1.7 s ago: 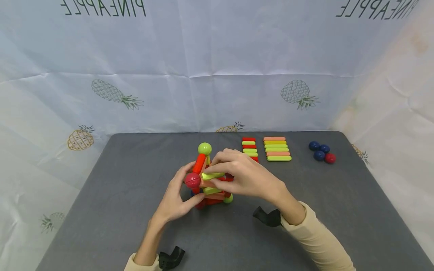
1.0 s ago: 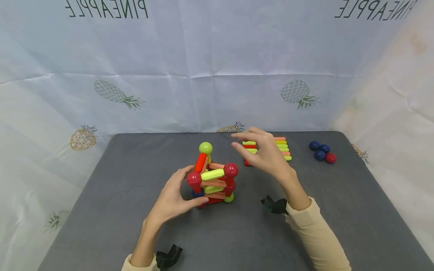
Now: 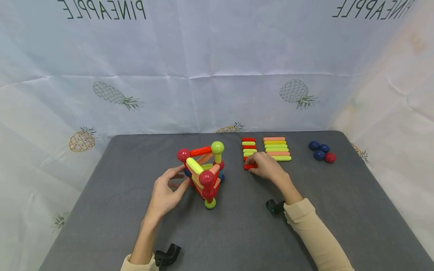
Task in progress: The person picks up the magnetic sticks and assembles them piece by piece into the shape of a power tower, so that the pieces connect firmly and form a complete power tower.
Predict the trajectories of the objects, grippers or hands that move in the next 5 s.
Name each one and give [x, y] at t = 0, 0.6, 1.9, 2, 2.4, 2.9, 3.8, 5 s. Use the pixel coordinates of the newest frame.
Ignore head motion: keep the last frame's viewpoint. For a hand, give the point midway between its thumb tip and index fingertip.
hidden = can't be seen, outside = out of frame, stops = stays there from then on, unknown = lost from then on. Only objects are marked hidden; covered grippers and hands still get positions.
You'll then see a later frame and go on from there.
magnetic stick and ball tower: [205, 172] [210, 171] [213, 178] [213, 178] [213, 178] [215, 177] stops
short lime magnetic stick: [195, 166] [196, 161] [206, 159] [207, 159] [205, 159] [205, 159] [205, 159] [209, 157]
short red magnetic stick: [250, 166] [250, 154] [213, 172] [213, 172] [212, 173] [215, 171] stops
short red magnetic stick: [245, 158] [245, 158] [245, 158] [245, 158] [245, 158] [245, 158] [250, 160] [236, 156]
left hand: [188, 176] [199, 177] [206, 183] [204, 180] [200, 180] [203, 186] [206, 188] [209, 187]
right hand: [248, 170] [245, 157] [213, 178] [212, 178] [209, 178] [234, 156] [248, 163] [235, 160]

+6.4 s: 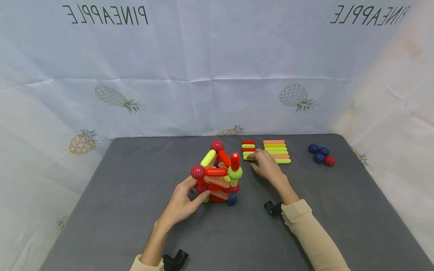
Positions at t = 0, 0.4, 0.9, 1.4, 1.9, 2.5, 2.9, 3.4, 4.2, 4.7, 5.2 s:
short red magnetic stick: [216, 172] [217, 172] [223, 173] [225, 173] [225, 173] [223, 175] [213, 171] [202, 166] [200, 163] [200, 159] [202, 164]
short red magnetic stick: [235, 161] [236, 161] [242, 160] [244, 158] [244, 157] [244, 154] [231, 160] [215, 166] [211, 165] [202, 170] [200, 175]
short lime magnetic stick: [249, 157] [249, 158] [252, 141] [253, 138] [208, 163] [207, 164] [198, 164] [187, 147] [189, 143] [196, 141] [199, 143]
short lime magnetic stick: [248, 154] [248, 154] [248, 154] [248, 154] [248, 154] [248, 154] [248, 154] [248, 154] [248, 159] [246, 136] [232, 153]
left hand: [209, 191] [210, 192] [215, 193] [217, 192] [216, 194] [216, 192] [209, 189] [192, 179] [203, 180] [203, 182] [204, 187]
right hand: [250, 163] [248, 162] [250, 141] [253, 139] [206, 168] [204, 171] [216, 171] [244, 146] [246, 161] [245, 139] [233, 158]

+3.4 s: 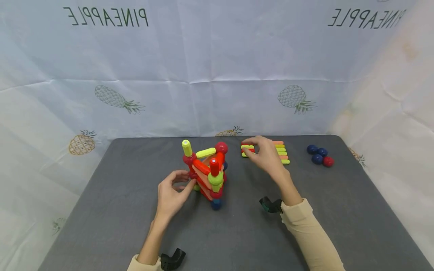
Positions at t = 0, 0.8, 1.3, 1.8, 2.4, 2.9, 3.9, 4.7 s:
magnetic stick and ball tower: [209, 174] [210, 173] [214, 177] stops
short lime magnetic stick: [205, 153] [207, 151] [213, 156] [216, 160] stops
short red magnetic stick: [214, 166] [211, 166] [202, 171] [200, 175] [198, 176] [193, 170] stops
short lime magnetic stick: [187, 148] [188, 144] [195, 142] [199, 144] [200, 144] [204, 141] stops
short lime magnetic stick: [245, 154] [247, 160] [245, 137] [232, 153] [233, 156] [231, 160] [232, 162] [231, 165]
blue magnetic ball: [317, 160] [317, 160] [317, 160] [317, 160] [317, 160] [314, 153] [310, 142] [230, 147]
left hand: [192, 180] [203, 180] [203, 183] [204, 187] stops
right hand: [244, 147] [245, 161] [244, 140] [232, 158] [235, 159] [304, 140] [310, 140] [229, 152]

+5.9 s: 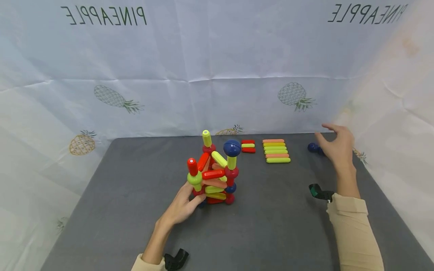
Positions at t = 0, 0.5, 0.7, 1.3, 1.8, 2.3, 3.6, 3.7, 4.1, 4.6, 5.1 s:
short lime magnetic stick: [219, 159] [220, 159] [220, 159] [221, 159] hidden hidden [218, 168] [218, 168] [219, 163] [219, 170] [220, 171]
short red magnetic stick: [203, 161] [203, 161] [203, 162] [204, 161] [207, 162] [208, 163] [200, 155] [200, 155] [200, 154] [216, 156] [218, 157]
short red magnetic stick: [193, 166] [193, 167] [193, 166] [195, 167] [200, 168] hidden [186, 150] [186, 150] [188, 148] [197, 144] [200, 143]
short lime magnetic stick: [207, 139] [207, 139] [207, 138] [207, 139] [209, 138] [209, 136] [218, 138] [219, 138] [221, 140] [231, 148] [233, 152]
short lime magnetic stick: [232, 163] [232, 163] [232, 163] [233, 162] [237, 159] hidden [213, 172] [213, 172] [210, 173] [205, 177] [205, 177]
blue magnetic ball: [232, 148] [232, 148] [232, 148] [233, 147] [236, 146] [238, 144] [212, 157] [213, 157] [210, 159] [205, 162] [204, 163]
red magnetic ball: [335, 154] [335, 154] [333, 154] [314, 121] [225, 150] [196, 157] [183, 137] [183, 137] [185, 136] [196, 132] [199, 130]
blue magnetic ball: [323, 151] [323, 151] [323, 151] [323, 151] [323, 151] [323, 151] [322, 150] [321, 151] [319, 132] [254, 119] [232, 135]
left hand: [205, 187] [205, 187] [205, 187] [209, 186] [216, 186] [214, 189] [198, 182] [202, 183] stops
right hand: [323, 128] [338, 155] [336, 155] [316, 121] [223, 153] [192, 161] [322, 150] [322, 152] [318, 128] [254, 120] [229, 139]

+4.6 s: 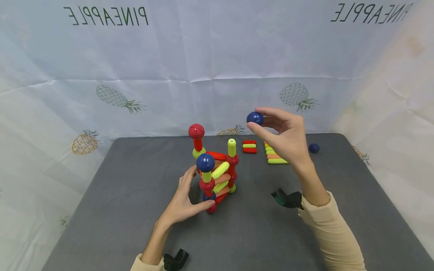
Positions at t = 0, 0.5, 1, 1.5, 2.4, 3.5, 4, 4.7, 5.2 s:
short lime magnetic stick: [220, 170] [221, 171] [222, 171] [221, 172] [212, 167] [213, 166] [207, 168] [208, 169] [210, 169]
short red magnetic stick: [198, 145] [201, 144] [201, 144] [202, 143] [206, 134] [207, 134] [206, 134] stops
short lime magnetic stick: [206, 177] [206, 177] [206, 177] [206, 176] [192, 163] hidden [190, 162] [195, 164] [197, 167]
blue magnetic ball: [205, 163] [205, 163] [205, 163] [205, 163] [190, 150] [190, 149] [188, 149] [191, 151] [194, 154]
red magnetic ball: [197, 132] [200, 131] [199, 131] [200, 130] [205, 122] stops
blue magnetic ball: [255, 119] [233, 136] [237, 138] [236, 137] [231, 140] [231, 139] [231, 139] [233, 137] [234, 137]
long lime magnetic stick: [278, 161] hidden hidden hidden [278, 161] [261, 135] [214, 158] stops
left hand: [205, 184] [206, 184] [206, 185] [205, 185] [200, 180] [188, 149] [192, 151] [211, 161] [203, 157]
right hand: [255, 121] [230, 140] [235, 142] [244, 138] [277, 164] [260, 137] [210, 163] stops

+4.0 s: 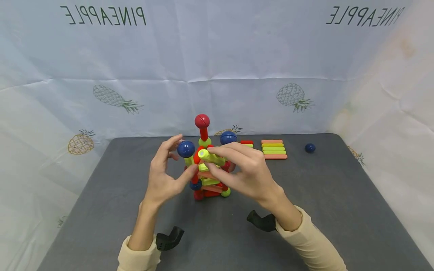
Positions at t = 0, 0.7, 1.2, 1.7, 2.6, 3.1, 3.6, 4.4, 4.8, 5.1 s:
magnetic stick and ball tower: [207, 169] [208, 170] [209, 169] [210, 170] [213, 169] [215, 170] [218, 168] [228, 164] stops
short lime magnetic stick: [205, 167] [206, 168] [208, 169] [208, 170] [214, 167] [217, 168] [223, 163] [234, 154] hidden hidden
short red magnetic stick: [204, 134] [204, 135] [202, 136] [203, 136] [202, 136] [200, 139] [199, 151] [208, 159] stops
short lime magnetic stick: hidden hidden hidden hidden [231, 150] [231, 149] [229, 136] [224, 133] stops
short lime magnetic stick: [189, 161] [193, 164] [195, 166] [195, 167] [196, 168] [200, 172] [232, 169] [247, 157] hidden hidden
blue magnetic ball: [186, 149] [189, 151] [192, 153] [193, 155] [193, 156] [198, 159] [235, 155] [250, 143] stops
red magnetic ball: [202, 121] [201, 122] [201, 123] [201, 123] [200, 123] [198, 126] [198, 138] [207, 145] stops
blue magnetic ball: [229, 139] [231, 137] [232, 136] [232, 136] [232, 136] [232, 134] [228, 123] [222, 120] stops
long lime magnetic stick: [212, 157] [210, 159] [213, 158] [214, 158] [215, 158] [217, 159] [229, 149] [235, 143] stops
long orange magnetic stick: [275, 157] [275, 157] [275, 157] [275, 157] [273, 157] [272, 157] [274, 161] [283, 135] [242, 158] [226, 162]
left hand: [190, 151] [209, 161] [201, 157] [198, 153] [199, 159] [202, 159] [213, 166] [224, 165] [222, 166] [218, 167]
right hand: [208, 162] [208, 163] [210, 161] [208, 163] [261, 147] [275, 160] [276, 162] [283, 137] [242, 161] [227, 166]

